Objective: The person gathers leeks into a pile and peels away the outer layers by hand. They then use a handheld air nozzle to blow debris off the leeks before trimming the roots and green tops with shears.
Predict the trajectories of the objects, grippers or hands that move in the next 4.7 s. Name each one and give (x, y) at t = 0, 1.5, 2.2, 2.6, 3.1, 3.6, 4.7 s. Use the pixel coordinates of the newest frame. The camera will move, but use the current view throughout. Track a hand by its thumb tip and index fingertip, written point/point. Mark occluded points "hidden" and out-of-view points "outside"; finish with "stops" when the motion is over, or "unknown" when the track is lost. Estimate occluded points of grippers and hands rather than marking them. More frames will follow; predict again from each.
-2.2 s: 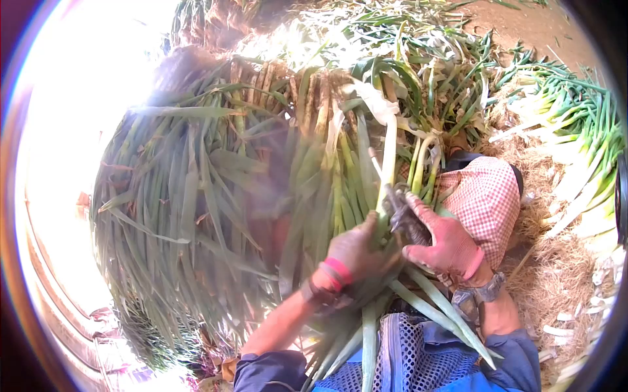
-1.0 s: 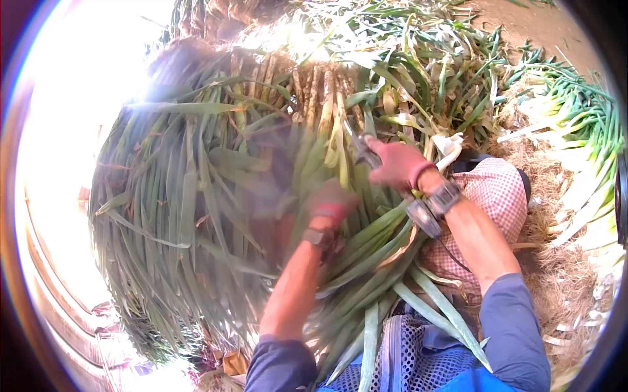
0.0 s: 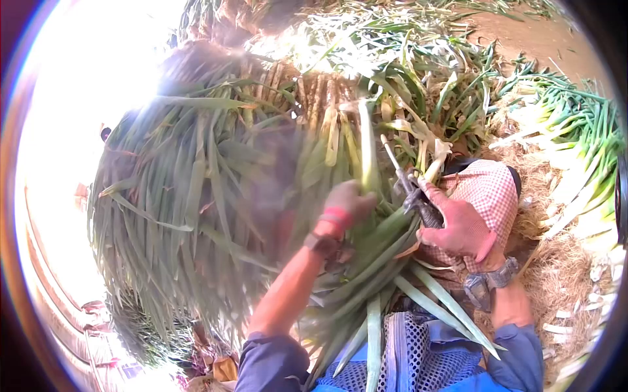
grey air nozzle gun: (416, 198) (382, 175) (353, 113) (388, 177) (397, 206) (388, 195) (377, 150)
pale-stemmed leek: (370, 184) (391, 192) (391, 192) (391, 192) (391, 192) (391, 192) hidden
slender leek: (354, 162) (356, 166) (353, 145) (357, 157) (357, 172) (355, 175) (392, 187)
left hand: (375, 194)/(361, 197) (360, 178)/(355, 178) (366, 155)/(351, 154) (370, 165)/(361, 168) (369, 180)/(362, 180) (368, 185)/(358, 187) (403, 208)/(390, 202)
right hand: (423, 232)/(427, 179) (398, 196)/(390, 159) (372, 125)/(362, 104) (418, 197)/(399, 162) (425, 227)/(404, 190) (417, 214)/(397, 179) (396, 166)/(383, 134)

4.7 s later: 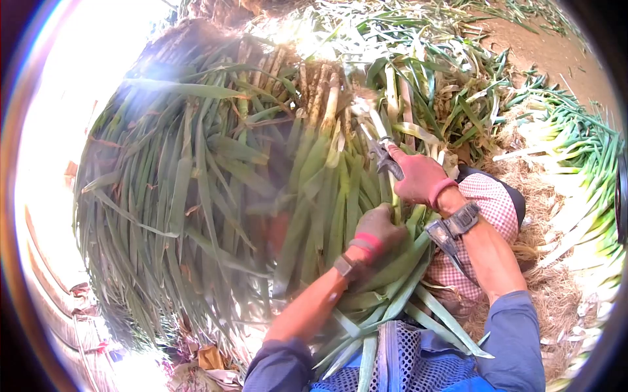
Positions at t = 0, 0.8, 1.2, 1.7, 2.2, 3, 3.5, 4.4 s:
grey air nozzle gun: (384, 159) (414, 178) (398, 169) (374, 114) (414, 179) (440, 193) (422, 180) (446, 179)
slender leek: (396, 201) (423, 203) (423, 193) (423, 193) (423, 193) (423, 193) hidden hidden
long white-stemmed leek: (373, 163) (373, 163) (373, 162) (372, 145) (381, 151) (381, 153) (379, 158) (385, 162)
left hand: (405, 223)/(391, 214) (414, 211)/(409, 202) (377, 178)/(372, 174) (382, 157)/(369, 155) (387, 167)/(381, 168) (374, 76)/(368, 70) (407, 170)/(391, 172) (401, 144)/(398, 146)
right hand: (403, 180)/(392, 142) (435, 206)/(423, 165) (425, 188)/(408, 158) (395, 129)/(381, 106) (440, 201)/(424, 170) (449, 219)/(450, 179) (441, 197)/(431, 164) (459, 201)/(454, 168)

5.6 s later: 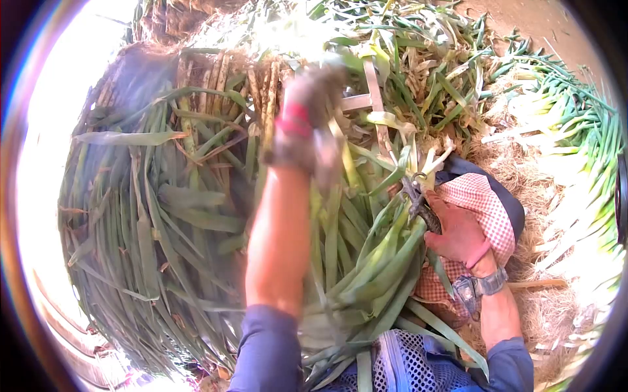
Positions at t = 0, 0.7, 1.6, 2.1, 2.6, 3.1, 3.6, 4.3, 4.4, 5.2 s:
grey air nozzle gun: (419, 203) (405, 197) (389, 227) (363, 167) (384, 181) (396, 205) (404, 175) (388, 235) (389, 234) (401, 230)
long white-stemmed leek: (353, 178) (358, 159) (391, 200) stops
thin leek: hidden (337, 160) (340, 181) (339, 174) (341, 169) (334, 175) (334, 172) (335, 189) (335, 188) (337, 179)
left hand: (348, 83)/(351, 86) (363, 168)/(353, 156) (339, 194)/(338, 184) (347, 185)/(340, 181) (344, 178)/(341, 180) (330, 110)/(332, 112) (339, 172)/(336, 165) (346, 216)/(341, 217) (348, 212)/(343, 212) (340, 196)/(334, 193)
right hand: (432, 232)/(431, 186) (428, 225)/(417, 181) (419, 254)/(395, 217) (389, 183)/(367, 151) (412, 204)/(389, 167) (419, 231)/(397, 192) (421, 205)/(420, 154) (422, 247)/(392, 219) (422, 246)/(392, 218) (434, 249)/(406, 217)

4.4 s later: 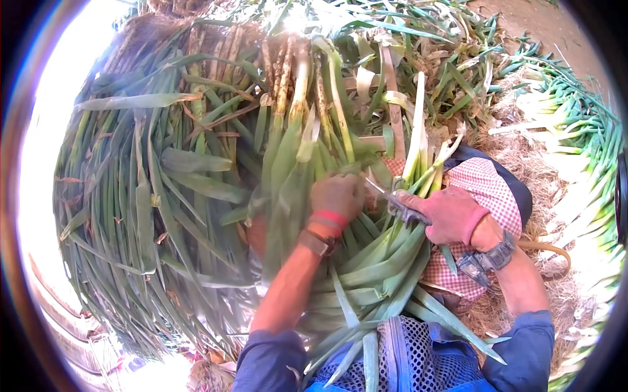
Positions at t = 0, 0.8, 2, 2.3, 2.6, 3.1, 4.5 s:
grey air nozzle gun: (402, 209) (415, 205) (371, 124) (372, 119) (404, 181) (397, 173) (358, 195)
thin leek: (350, 159) (350, 151) (345, 130) (346, 128) (358, 140) (384, 142) (372, 142)
thick leek: (294, 122) (294, 122) (294, 122) (294, 122) (294, 122) (294, 122) (306, 158)
left hand: (359, 186)/(354, 186) (351, 171)/(345, 168) (355, 140)/(348, 132) (369, 142)/(350, 140) (367, 148)/(350, 140) (384, 182)/(383, 165) (316, 181)/(316, 165)
right hand: (436, 222)/(406, 193) (447, 226)/(420, 193) (397, 143)/(377, 115) (398, 136)/(379, 107) (433, 203)/(411, 167) (422, 192)/(404, 154) (377, 228)/(371, 176)

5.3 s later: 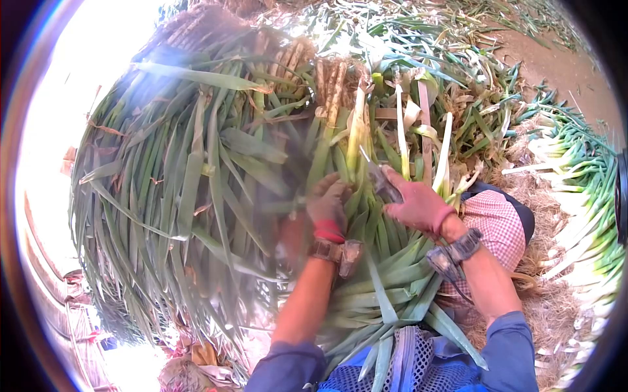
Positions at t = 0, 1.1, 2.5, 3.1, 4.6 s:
grey air nozzle gun: (383, 183) (386, 158) (439, 232) (435, 232) (385, 205)
thick leek: (350, 171) (350, 163) (376, 156) (383, 154) (347, 182)
left hand: (340, 178)/(335, 171) (357, 180)/(337, 163) (375, 168)/(357, 157) (319, 21)/(347, 26) (353, 192)/(339, 177)
right hand: (392, 205)/(391, 169) (400, 180)/(393, 148) (443, 265)/(447, 214) (439, 263)/(443, 214) (390, 235)/(394, 191)

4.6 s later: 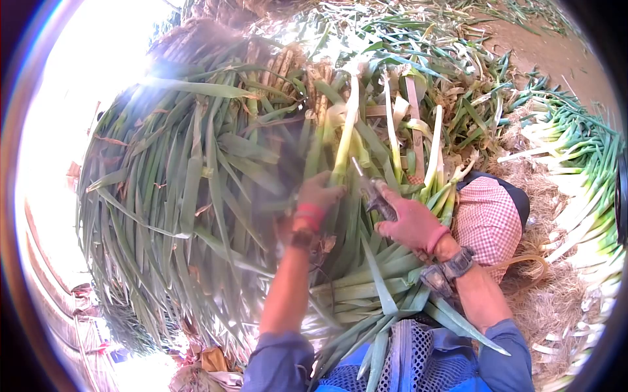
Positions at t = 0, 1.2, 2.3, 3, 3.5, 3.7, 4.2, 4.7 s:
grey air nozzle gun: (375, 196) (400, 204) (385, 172) (370, 138) (399, 195) (421, 212) (426, 219) (410, 217)
thick leek: (338, 176) (368, 214) (406, 217) stops
yellow-green leek: (359, 162) (359, 162) (354, 157) (362, 177) (363, 187) (369, 188) (372, 179) (370, 181)
left hand: (345, 187)/(332, 174) (371, 229)/(367, 215) (364, 169)/(347, 158) (374, 194)/(358, 193) (376, 207)/(363, 199) (382, 207)/(367, 201) (374, 182)/(368, 178) (361, 181)/(362, 180)
right hand: (381, 224)/(383, 182) (407, 232)/(405, 183) (414, 187)/(392, 160) (388, 154)/(374, 125) (425, 215)/(404, 180) (448, 233)/(428, 199) (448, 242)/(432, 203) (433, 234)/(412, 201)

